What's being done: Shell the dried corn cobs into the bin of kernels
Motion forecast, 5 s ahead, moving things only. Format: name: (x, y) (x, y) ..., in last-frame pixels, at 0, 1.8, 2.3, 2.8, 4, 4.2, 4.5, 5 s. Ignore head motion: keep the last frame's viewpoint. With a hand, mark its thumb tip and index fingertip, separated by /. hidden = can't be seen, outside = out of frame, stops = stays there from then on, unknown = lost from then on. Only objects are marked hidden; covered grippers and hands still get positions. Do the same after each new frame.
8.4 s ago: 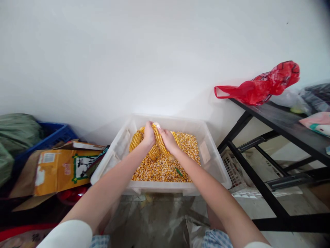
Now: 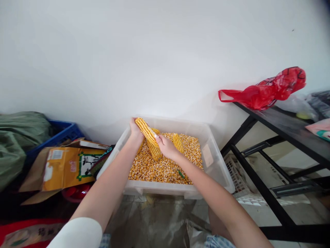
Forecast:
dried yellow corn cob: (148, 133) (156, 138) (159, 139) (162, 138) (163, 142) (164, 141) (164, 143) (165, 145)
left hand: (136, 118)/(140, 120) (148, 120)/(153, 123) (152, 121)/(156, 124) (159, 121)/(162, 126) unknown
right hand: (156, 137)/(155, 142) (163, 132)/(159, 139) (163, 133)/(158, 137) (164, 132)/(161, 135) (166, 131)/(163, 136) unknown

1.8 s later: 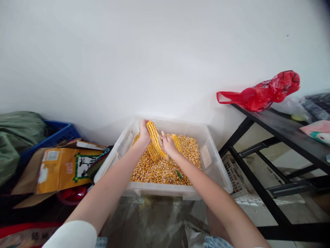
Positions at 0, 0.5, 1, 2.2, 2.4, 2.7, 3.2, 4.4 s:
dried yellow corn cob: (155, 139) (158, 140) (161, 139) (163, 143) (163, 142) (164, 144) stops
left hand: (147, 121)/(152, 124) (151, 122)/(155, 125) (158, 122)/(161, 127) unknown

